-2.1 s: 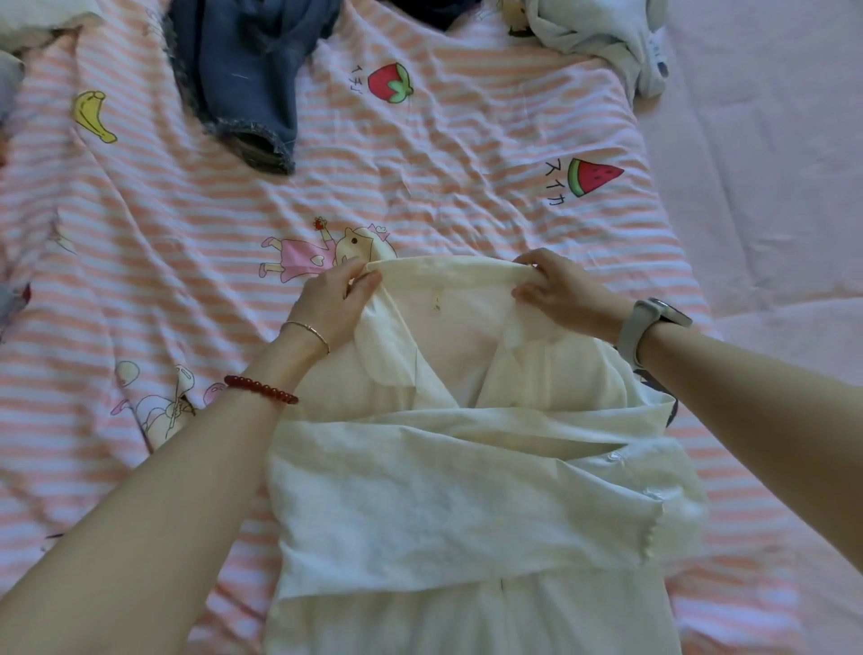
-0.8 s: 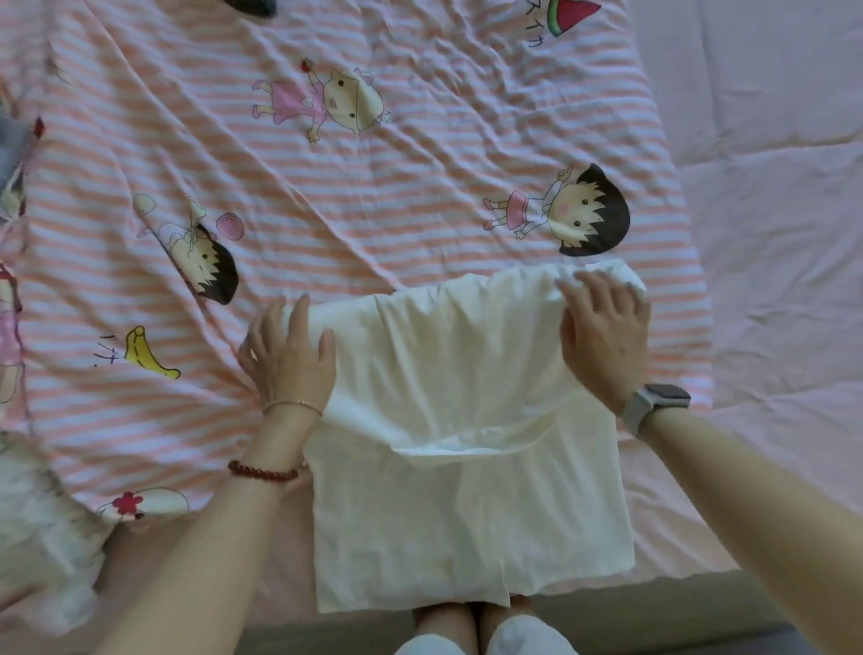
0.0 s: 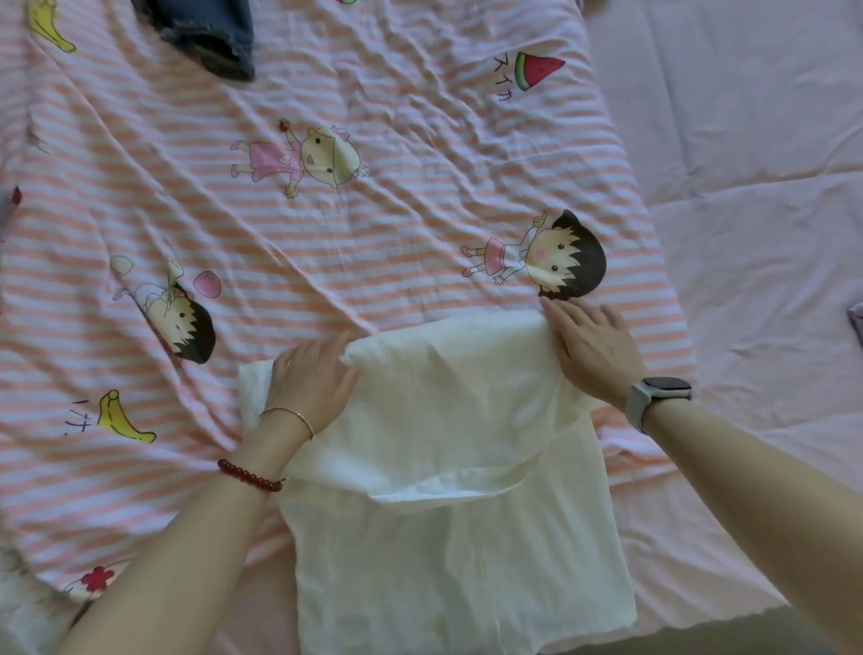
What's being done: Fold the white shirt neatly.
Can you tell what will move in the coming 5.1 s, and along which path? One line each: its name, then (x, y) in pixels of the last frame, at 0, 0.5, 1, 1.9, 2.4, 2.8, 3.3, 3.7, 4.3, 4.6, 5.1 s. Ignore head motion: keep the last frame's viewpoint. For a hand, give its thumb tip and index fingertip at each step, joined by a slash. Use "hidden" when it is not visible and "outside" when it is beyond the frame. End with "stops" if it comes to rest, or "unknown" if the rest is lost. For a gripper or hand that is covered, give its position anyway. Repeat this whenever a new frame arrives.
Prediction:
white shirt: (452, 486) (444, 467) (415, 302) (418, 360) (419, 363) (420, 365) (421, 365) (425, 361) (427, 363) (421, 359) (430, 356)
left hand: (352, 362)/(354, 332) (295, 366)/(293, 361) (210, 126)/(199, 128) (261, 464)/(273, 446) (261, 410)/(259, 423) (329, 393)/(303, 350) (385, 273)/(383, 273) (373, 274)/(372, 279) (241, 290)/(240, 295) (205, 293)/(210, 305) (277, 293)/(265, 268)
right hand: (559, 329)/(544, 293) (563, 313)/(570, 318) (570, 92)/(579, 91) (601, 425)/(591, 406) (511, 406)/(500, 371) (582, 320)/(595, 298) (570, 254)/(565, 256) (605, 246)/(594, 251) (500, 275)/(497, 243) (509, 282)/(515, 251) (579, 256)/(575, 241)

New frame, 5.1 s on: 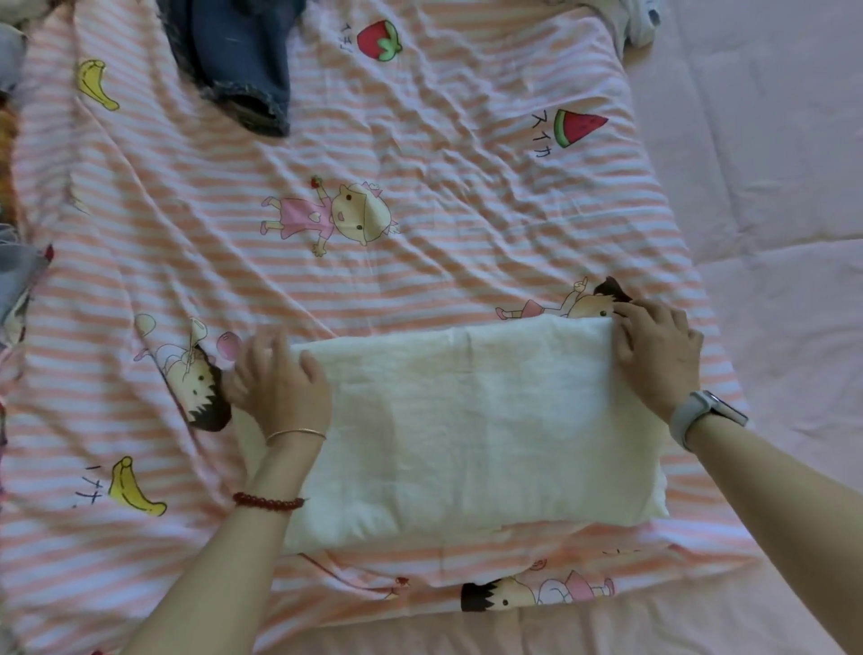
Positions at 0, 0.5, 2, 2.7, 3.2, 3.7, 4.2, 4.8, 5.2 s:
white shirt: (458, 432) (445, 429) (456, 416) (466, 414) (519, 451) (531, 449) (499, 446) (447, 429) (449, 438)
left hand: (299, 360)/(288, 333) (442, 319)/(438, 321) (611, 361)/(606, 329) (605, 397)/(606, 333) (678, 358)/(667, 360) (671, 323)/(691, 313) (628, 350)/(637, 304) (566, 436)/(576, 393) (551, 422)/(551, 394)
right hand: (623, 325)/(617, 307) (651, 302)/(654, 312) (646, 392)/(643, 406) (656, 401)/(676, 406) (671, 406)/(673, 422) (684, 480)/(686, 428) (612, 450)/(626, 415) (622, 453)/(615, 454) (635, 453)/(638, 446)

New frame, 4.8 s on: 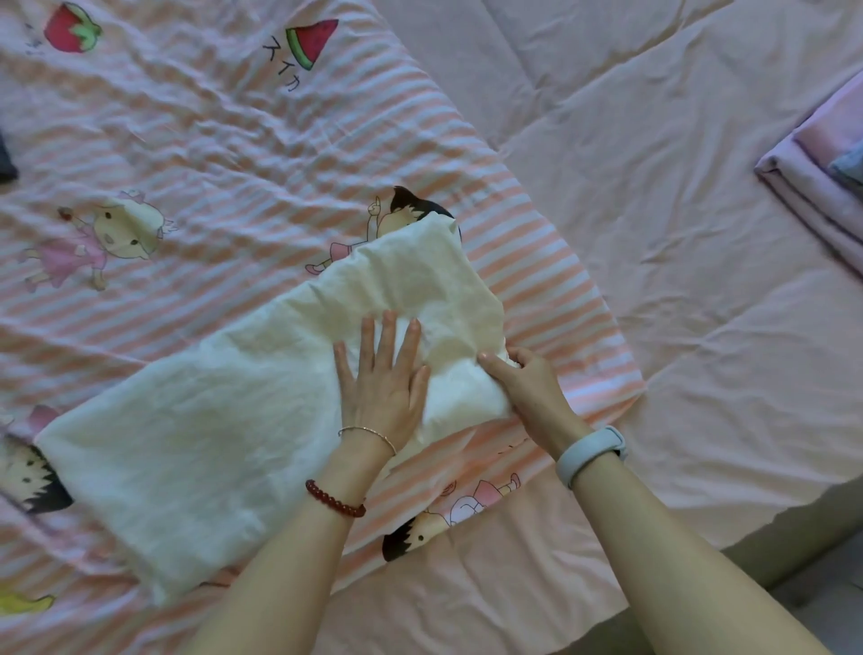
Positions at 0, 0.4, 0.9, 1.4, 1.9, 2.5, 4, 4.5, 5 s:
white shirt: (290, 405) (270, 416) (181, 468) (177, 472) (187, 462) (185, 466) (205, 462) (210, 449) (208, 449)
left hand: (420, 361)/(409, 316) (378, 356)/(378, 328) (115, 479)/(158, 463) (127, 547)/(117, 536) (74, 455)/(101, 473) (132, 525)/(130, 536) (162, 505)/(133, 483) (155, 432)/(101, 405) (120, 479)/(109, 470)
right hand: (478, 354)/(481, 357) (463, 352)/(464, 344) (176, 449)/(172, 420) (220, 470)/(191, 453) (270, 478)/(264, 479) (228, 483)/(200, 472) (126, 437)/(95, 411) (230, 395)/(206, 361) (272, 406)/(298, 380)

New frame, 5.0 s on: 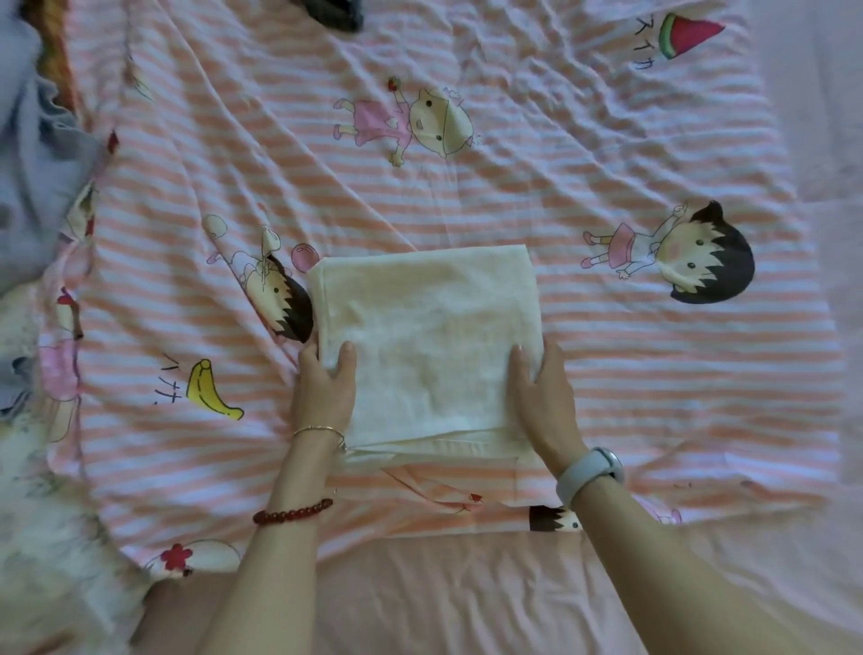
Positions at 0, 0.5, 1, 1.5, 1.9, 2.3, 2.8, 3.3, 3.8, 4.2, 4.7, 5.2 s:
white shirt: (429, 351) (442, 364) (624, 512) outside outside outside outside outside outside outside outside outside
left hand: (346, 339)/(322, 326) (362, 349)/(337, 321) (577, 501)/(558, 452) outside outside outside outside outside outside outside outside outside
right hand: (518, 343)/(530, 330) (524, 359)/(536, 320) (822, 582)/(847, 529) outside outside outside outside outside outside outside outside outside

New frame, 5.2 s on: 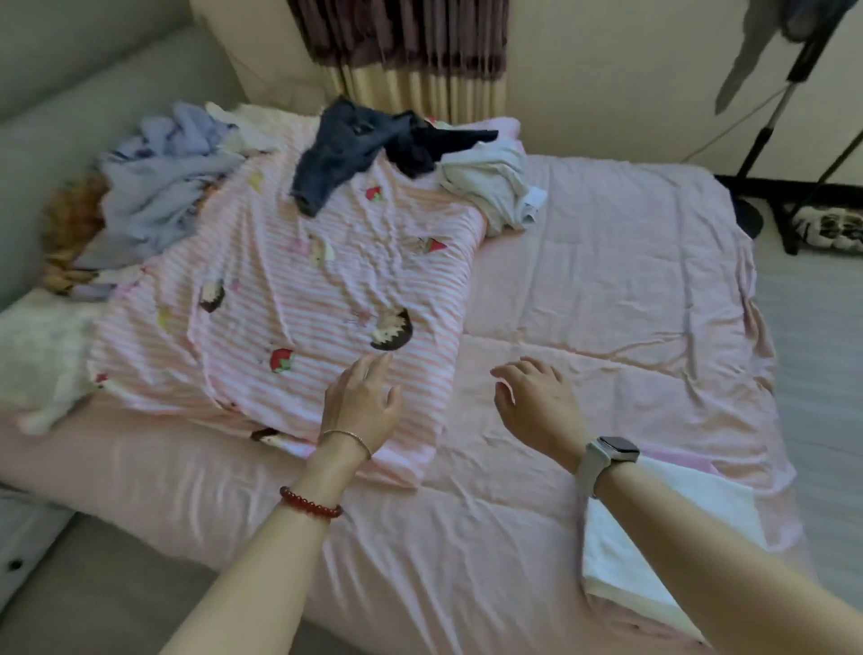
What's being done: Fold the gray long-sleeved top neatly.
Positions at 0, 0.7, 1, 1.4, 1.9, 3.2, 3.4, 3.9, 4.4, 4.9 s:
gray long-sleeved top with lettering: (151, 205) (151, 205) (151, 205) (151, 205) (151, 205) (163, 385) (206, 364) (227, 356) (241, 363) (225, 347)
left hand: (394, 382)/(389, 346) outside outside outside (88, 316)/(73, 306) (173, 339)/(164, 345) (187, 265)/(182, 274) (257, 343)/(283, 311) (274, 289)/(267, 302) (240, 261)/(222, 269)
right hand: (498, 379)/(489, 363) outside outside (73, 251)/(79, 238) (126, 262)/(120, 231) (207, 365)/(186, 359) (243, 313)/(248, 304) (252, 382)/(295, 367) (270, 399)/(294, 385) (261, 396)/(265, 389)

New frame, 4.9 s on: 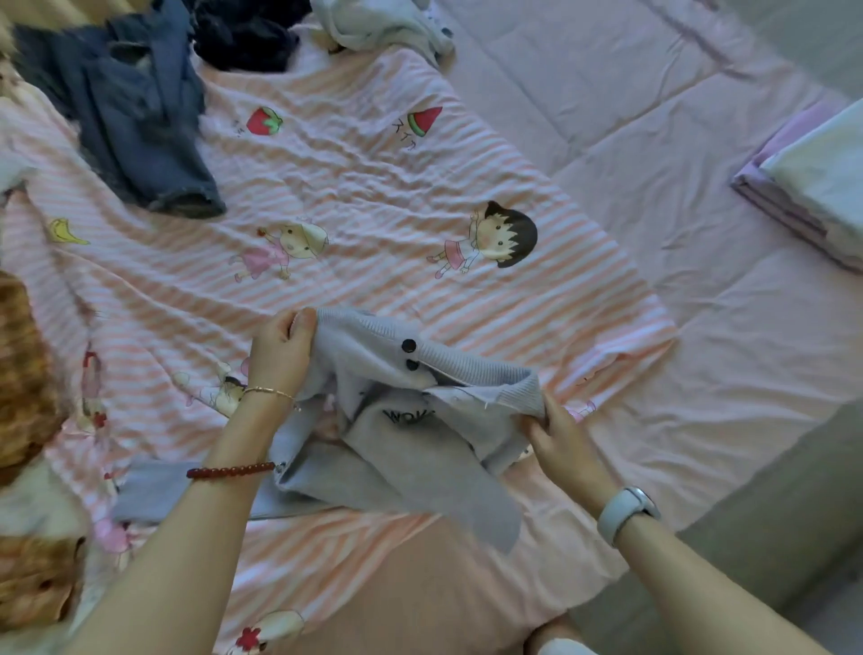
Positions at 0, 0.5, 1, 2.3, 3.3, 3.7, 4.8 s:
gray long-sleeved top with lettering: (398, 425) (415, 374) (454, 469) (381, 349) (385, 367) (383, 367) (417, 295)
left hand: (307, 308)/(307, 338) outside outside (381, 492)/(345, 495) (400, 513)/(379, 482) (493, 370)/(478, 349) (573, 208)/(564, 191)
right hand: (522, 416)/(513, 407) (766, 114)/outside (726, 170)/(793, 180) (504, 421)/(515, 405) (594, 436)/(595, 412) (593, 351)/(600, 360) (673, 204)/(675, 190)

